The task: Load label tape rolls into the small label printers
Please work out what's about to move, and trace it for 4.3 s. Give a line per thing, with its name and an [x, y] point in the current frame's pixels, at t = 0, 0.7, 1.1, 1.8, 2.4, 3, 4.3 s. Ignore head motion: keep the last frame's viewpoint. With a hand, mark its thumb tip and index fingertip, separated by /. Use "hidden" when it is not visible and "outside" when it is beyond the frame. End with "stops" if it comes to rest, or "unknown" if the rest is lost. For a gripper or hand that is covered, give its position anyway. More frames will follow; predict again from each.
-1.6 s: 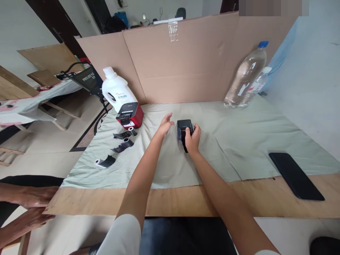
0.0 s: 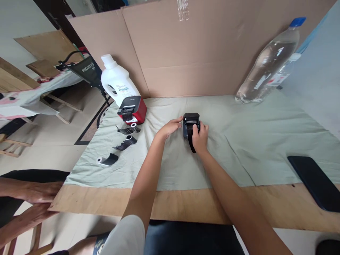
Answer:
white label roll with long black tail: [191, 141] [191, 141] [191, 130] [163, 141] [133, 150] stops
label roll with crinkled black tail: [129, 129] [129, 129] [129, 129] [129, 129] [129, 129] [129, 129] [198, 124]
left hand: [182, 127]/[187, 118] [186, 119]/[191, 114] [190, 123]/[193, 121] [159, 142]/[157, 138] [133, 155]/[131, 151] [123, 145]/[113, 137] [198, 121]/[191, 115]
right hand: [195, 125]/[197, 121] [196, 125]/[197, 120] [196, 124]/[197, 120] [211, 117]/[203, 122] [213, 119]/[206, 120] [213, 119]/[206, 120] [201, 122]/[194, 119]

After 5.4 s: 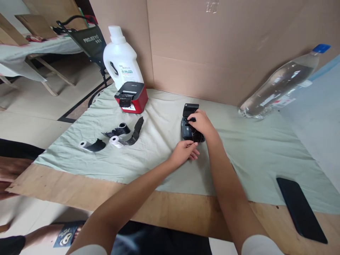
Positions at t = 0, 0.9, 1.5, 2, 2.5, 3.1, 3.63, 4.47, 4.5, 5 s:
label roll with crinkled black tail: [194, 127] [192, 132] [193, 136] [193, 135] stops
left hand: [199, 143]/[197, 148] [193, 144]/[191, 151] [194, 147]/[191, 153] stops
right hand: [190, 121]/[187, 120] [195, 114]/[194, 111] [191, 124]/[191, 117] [188, 128]/[187, 119] unknown

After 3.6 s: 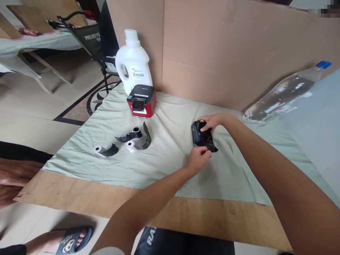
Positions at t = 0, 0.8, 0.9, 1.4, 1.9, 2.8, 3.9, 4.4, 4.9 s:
small black label printer: [201, 134] [201, 133] [201, 133] [202, 134] [202, 132] [201, 133] [225, 131] [271, 135] [270, 135]
left hand: [209, 152]/[205, 158] [209, 152]/[206, 158] [209, 152]/[206, 158] [209, 152]/[206, 158] [190, 129]/[189, 129] [189, 130]/[189, 131] [225, 144]/[219, 131] [278, 148]/[268, 139] [277, 146]/[267, 135]
right hand: [200, 134]/[196, 123] [196, 131]/[195, 121] [197, 131]/[196, 122] [202, 130]/[200, 123] [206, 128]/[207, 119] [206, 127]/[204, 122] [247, 123]/[226, 127] unknown

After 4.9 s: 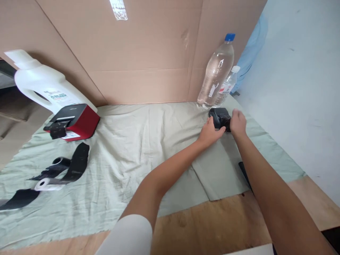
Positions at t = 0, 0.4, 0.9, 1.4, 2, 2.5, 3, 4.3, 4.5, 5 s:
red and black label printer: [73, 123] [73, 123] [73, 123] [73, 123] [73, 123] [76, 121] [99, 116] [142, 145] stops
left hand: [225, 128]/[217, 119] [186, 197]/[186, 171] [183, 206]/[183, 178] [182, 208]/[183, 181] [121, 245]/[138, 217] [51, 122]/[62, 123] [69, 116]/[82, 110] [123, 156]/[125, 140] [123, 159]/[126, 149] [128, 156]/[129, 151]
right hand: [237, 107]/[229, 112] [208, 163]/[205, 159] [188, 183]/[185, 167] [188, 185]/[185, 168] [127, 166]/[128, 152] unknown

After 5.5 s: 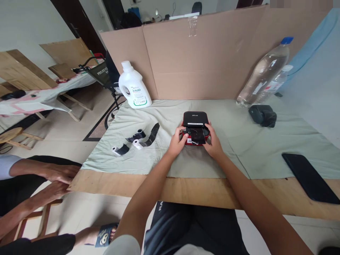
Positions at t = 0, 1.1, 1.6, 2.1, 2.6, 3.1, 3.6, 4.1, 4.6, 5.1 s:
red and black label printer: [195, 127] [193, 127] [188, 130] [190, 128] [192, 125] [193, 127] [187, 125] stops
white label roll with long black tail: [144, 142] [144, 142] [144, 142] [144, 142] [140, 144] [178, 122] [177, 136] [179, 138] [196, 125] [196, 129]
label roll with curled black tail: [197, 135] [197, 129] [152, 106] [140, 120] stops
right hand: [200, 140]/[204, 124] [195, 128]/[193, 128] [159, 106]/[158, 99] [144, 120]/[144, 116] [139, 145]/[137, 144] [178, 122]/[183, 116] [178, 133]/[183, 129] [184, 139]/[184, 138] [200, 126]/[199, 127] [197, 124]/[196, 125]

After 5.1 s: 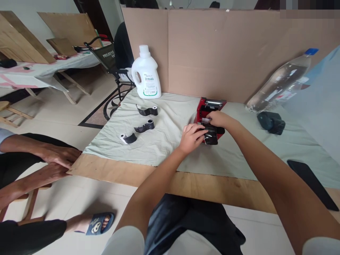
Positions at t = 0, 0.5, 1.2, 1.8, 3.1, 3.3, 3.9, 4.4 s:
red and black label printer: [210, 120] [210, 120] [212, 119] [214, 121] [215, 125] [213, 126] stops
white label roll with long black tail: [208, 126] [209, 129] [214, 136] [214, 117] stops
left hand: [202, 134]/[207, 132] [204, 133]/[209, 132] [207, 136]/[212, 135] [196, 126]/[199, 121] [198, 124]/[201, 123] [198, 124]/[200, 122] [197, 121]/[195, 117] [199, 121]/[199, 116]
right hand: [209, 122]/[207, 123] [231, 107]/[231, 107] [222, 116]/[223, 115] [220, 124]/[219, 115] stops

